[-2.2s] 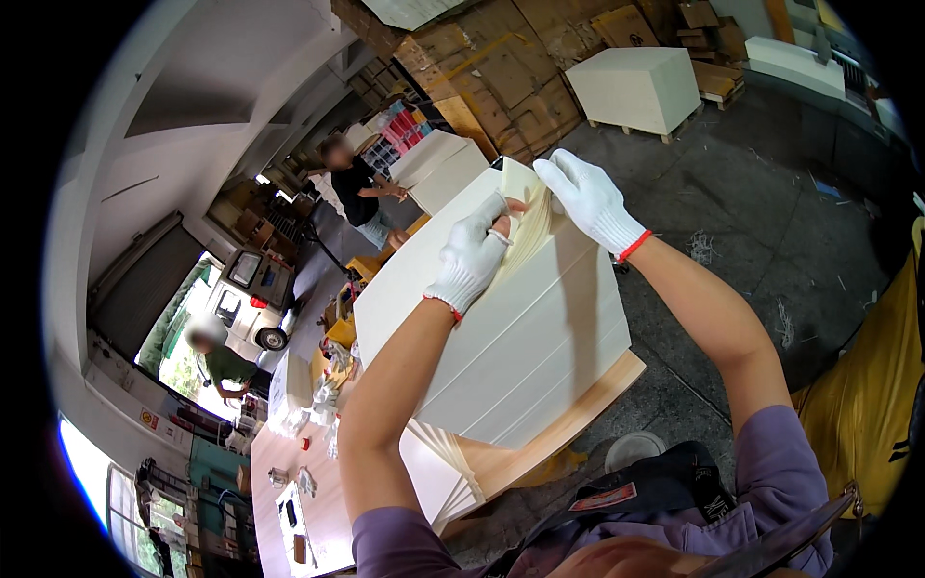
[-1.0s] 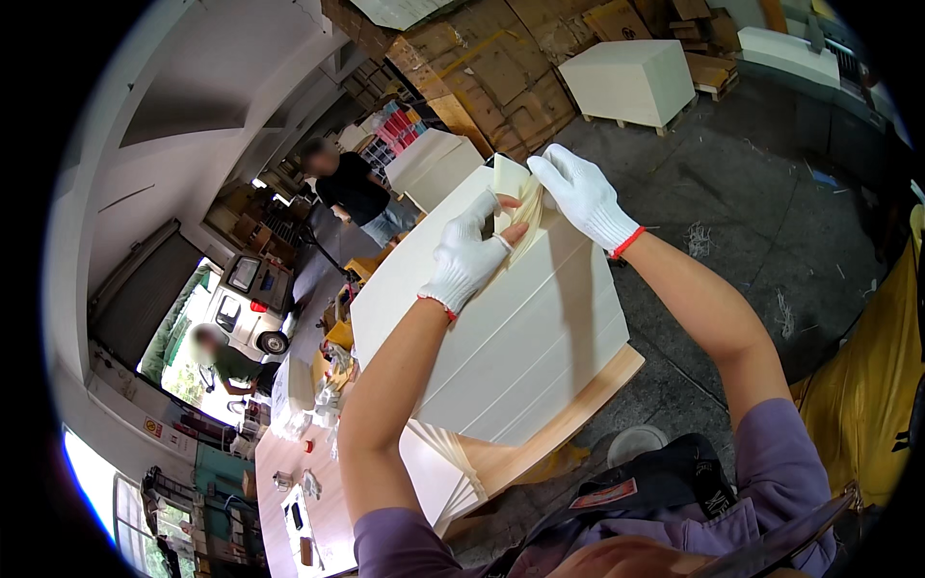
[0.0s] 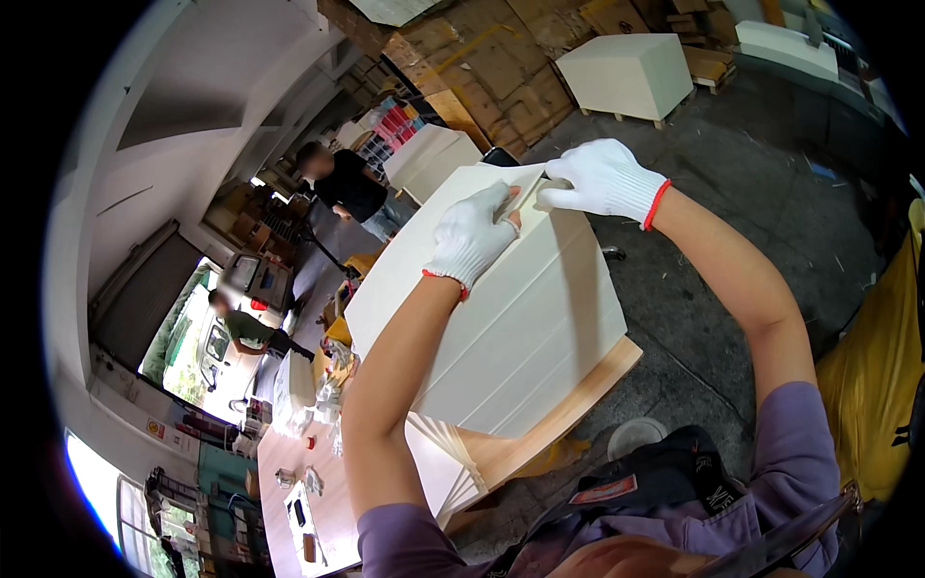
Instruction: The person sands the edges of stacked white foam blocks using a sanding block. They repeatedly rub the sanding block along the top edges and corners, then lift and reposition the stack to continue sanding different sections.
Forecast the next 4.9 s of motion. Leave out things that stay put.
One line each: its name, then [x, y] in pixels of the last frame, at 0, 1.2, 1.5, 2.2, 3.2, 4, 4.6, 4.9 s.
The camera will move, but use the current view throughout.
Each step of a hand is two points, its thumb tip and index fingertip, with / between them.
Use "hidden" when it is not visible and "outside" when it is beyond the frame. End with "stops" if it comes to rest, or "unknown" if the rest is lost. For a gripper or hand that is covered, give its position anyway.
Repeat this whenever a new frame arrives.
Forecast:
right hand: [542, 195]/[573, 185] [532, 155]/[548, 180] [536, 156]/[547, 177] [535, 156]/[550, 176] [535, 158]/[553, 179] [545, 197]/[566, 188] [539, 158]/[544, 176] [540, 159]/[542, 175]

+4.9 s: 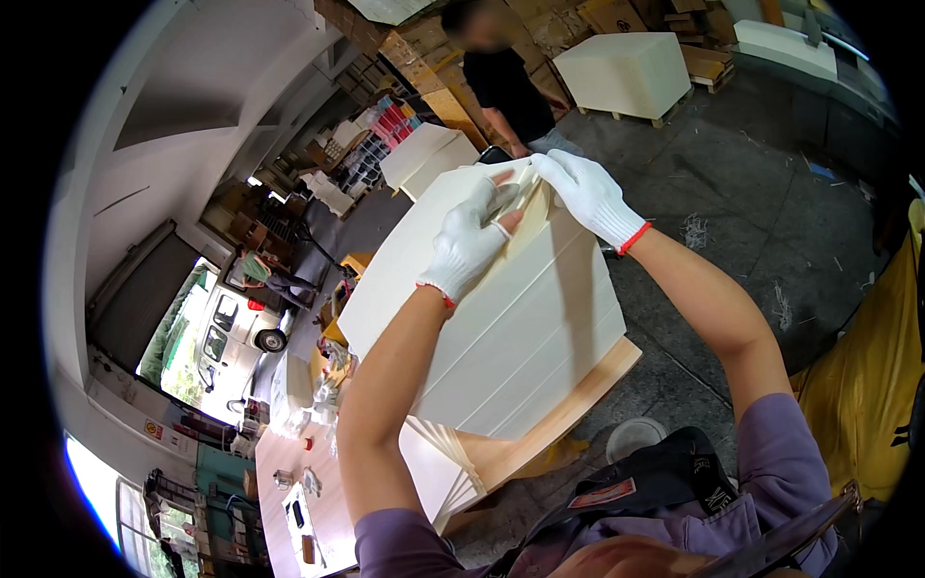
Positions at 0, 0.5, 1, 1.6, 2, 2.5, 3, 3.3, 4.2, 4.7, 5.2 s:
left hand: [515, 210]/[515, 183] [529, 222]/[522, 200] [520, 212]/[522, 189] [512, 206]/[522, 185] [533, 226]/[529, 196] [519, 233]/[523, 197] [523, 218]/[519, 194] [523, 221]/[519, 193] [519, 214]/[522, 197] [519, 213]/[523, 195] [530, 222]/[529, 202]
right hand: [541, 158]/[544, 173] [542, 158]/[547, 172] [541, 159]/[553, 175] [538, 159]/[557, 181] [540, 159]/[558, 181] [555, 182]/[582, 193] [540, 193]/[555, 179] [537, 161]/[552, 183] [541, 161]/[559, 183] stops

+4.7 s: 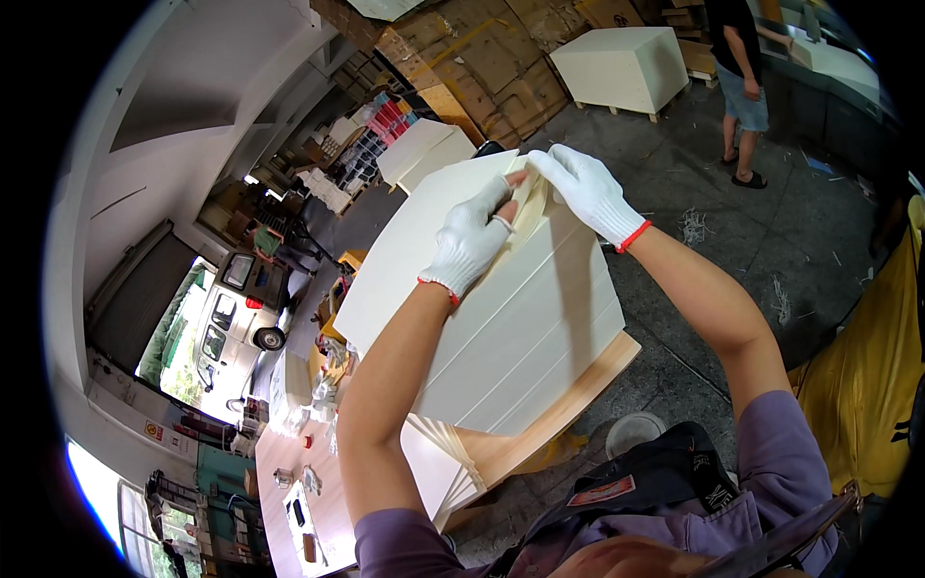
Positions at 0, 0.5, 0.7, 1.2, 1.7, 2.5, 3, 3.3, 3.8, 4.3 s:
fanned batch of white paper sheets: [413, 246] [415, 244] [413, 246] [414, 246] [408, 262] [483, 300] [410, 363] [323, 438] [415, 463] [416, 461]
left hand: [514, 207]/[518, 189] [526, 216]/[525, 196] [514, 206]/[522, 187] [527, 225]/[528, 193] [509, 216]/[498, 157] [391, 400]/[436, 370] [401, 473]/[388, 456] [378, 510]/[366, 497] [441, 495]/[445, 495] [442, 510]/[446, 507]
right hand: [537, 155]/[556, 178] [539, 155]/[556, 178] [537, 155]/[555, 178] [537, 156]/[557, 177] [517, 154]/[509, 161] [642, 175]/[626, 173] [521, 205]/[508, 204] [390, 471]/[394, 456] [448, 457]/[466, 460] [471, 468]/[489, 467]

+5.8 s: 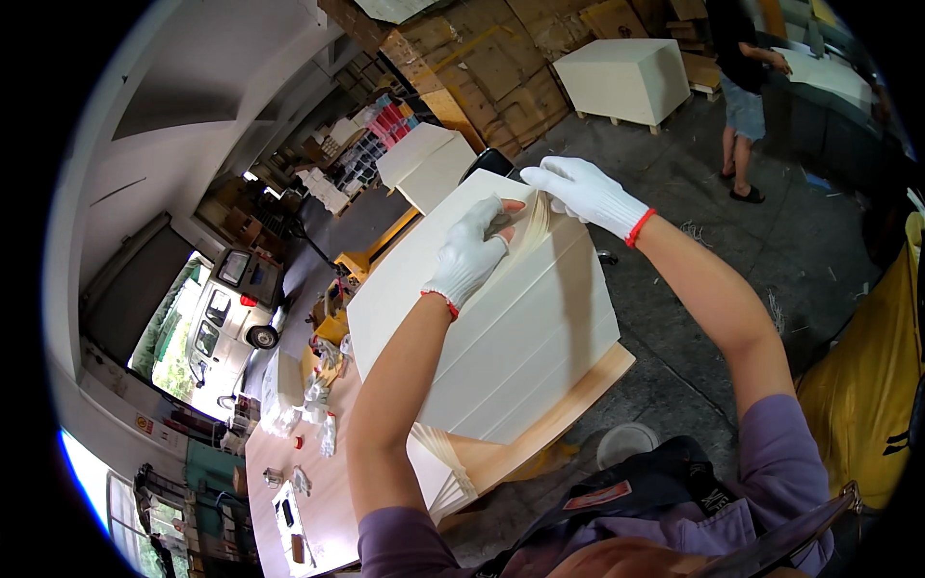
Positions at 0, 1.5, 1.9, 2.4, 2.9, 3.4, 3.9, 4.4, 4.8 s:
left hand: [516, 229]/[519, 209] [517, 219]/[522, 194] [532, 231]/[522, 211] [520, 218]/[522, 198] [532, 229]/[525, 209] [538, 233]/[528, 209] [530, 237]/[532, 204] [528, 235]/[530, 204] [527, 223]/[526, 196]
right hand: [529, 173]/[555, 192] [544, 168]/[566, 192] [547, 166]/[559, 189] [544, 170]/[565, 192] [548, 167]/[563, 192] [547, 170]/[561, 192] [547, 169]/[562, 192] [557, 211]/[587, 210] [541, 189]/[556, 188]

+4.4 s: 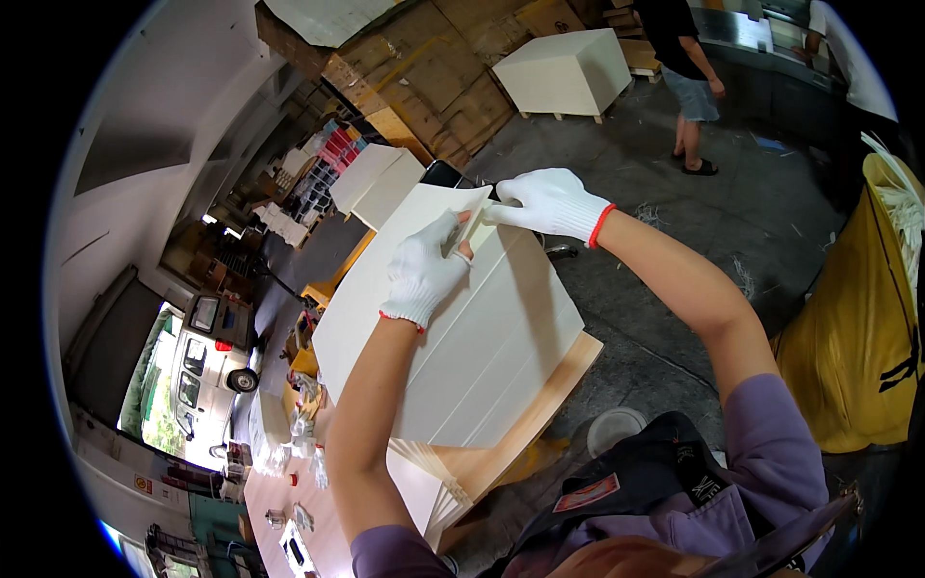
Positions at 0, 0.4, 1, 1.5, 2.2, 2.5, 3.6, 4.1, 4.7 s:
right hand: [487, 215]/[519, 209] [468, 196]/[484, 193] [476, 175]/[491, 196] [475, 177]/[497, 196] [473, 178]/[495, 196] [476, 178]/[496, 197] [495, 176]/[519, 190] [485, 211]/[499, 196] [475, 178]/[493, 199]

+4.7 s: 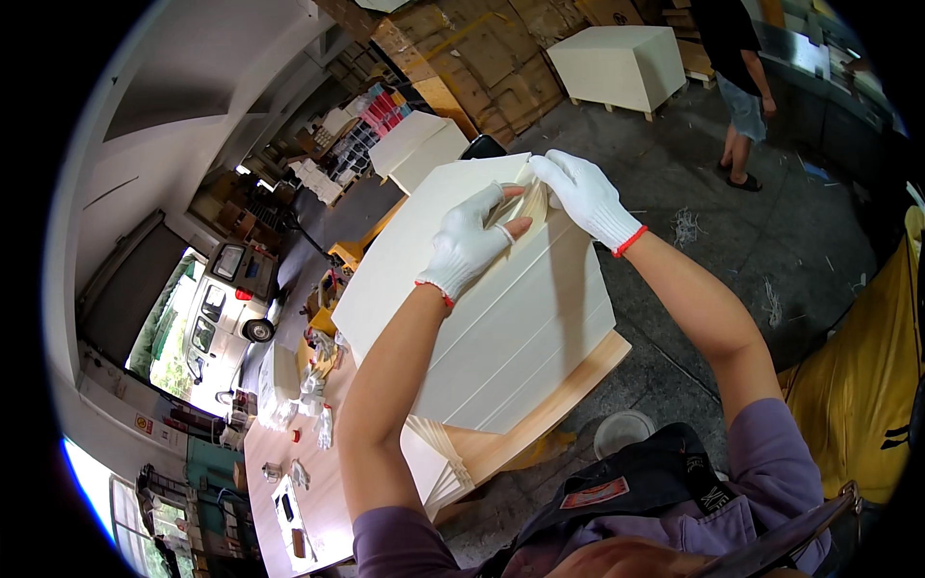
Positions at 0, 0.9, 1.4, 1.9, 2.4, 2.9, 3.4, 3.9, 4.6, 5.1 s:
right hand: [536, 158]/[549, 182] [538, 158]/[554, 184] [537, 158]/[555, 183] [537, 159]/[556, 185] [538, 159]/[556, 184] [549, 197]/[574, 198] [526, 179]/[534, 178] [539, 162]/[549, 181] [540, 162]/[555, 184] [541, 161]/[556, 183]

